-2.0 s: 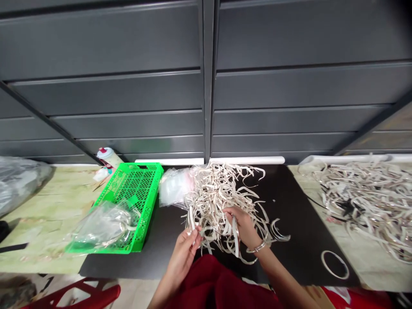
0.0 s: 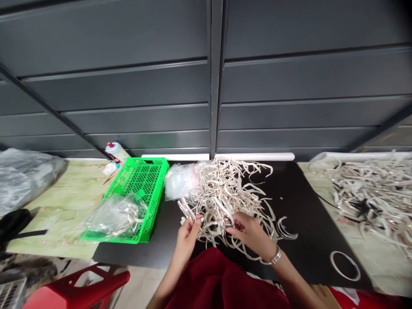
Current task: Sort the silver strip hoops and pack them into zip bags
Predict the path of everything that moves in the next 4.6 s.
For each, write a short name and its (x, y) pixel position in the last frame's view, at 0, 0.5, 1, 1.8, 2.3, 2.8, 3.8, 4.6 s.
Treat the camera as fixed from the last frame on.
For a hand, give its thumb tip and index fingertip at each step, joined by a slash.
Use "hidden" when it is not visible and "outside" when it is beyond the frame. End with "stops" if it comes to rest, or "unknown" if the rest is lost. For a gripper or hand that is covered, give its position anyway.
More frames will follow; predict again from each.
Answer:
bunch of silver strip hoops: (187, 211) (209, 219) (207, 233) (228, 219) hidden hidden (233, 220) (234, 222)
small clear zip bag: hidden hidden hidden hidden (179, 178) (176, 178) (219, 223) (214, 228)
left hand: (203, 220)/(204, 219) (211, 226)/(218, 226) (196, 216)/(199, 220) (191, 186)/(191, 189) (186, 184)/(184, 183) (183, 180)/(186, 184) (208, 226)/(208, 230) (201, 228)/(207, 218)
right hand: (227, 227)/(233, 232) (211, 235)/(212, 242) (233, 208)/(226, 216) (220, 222)/(225, 234) unknown

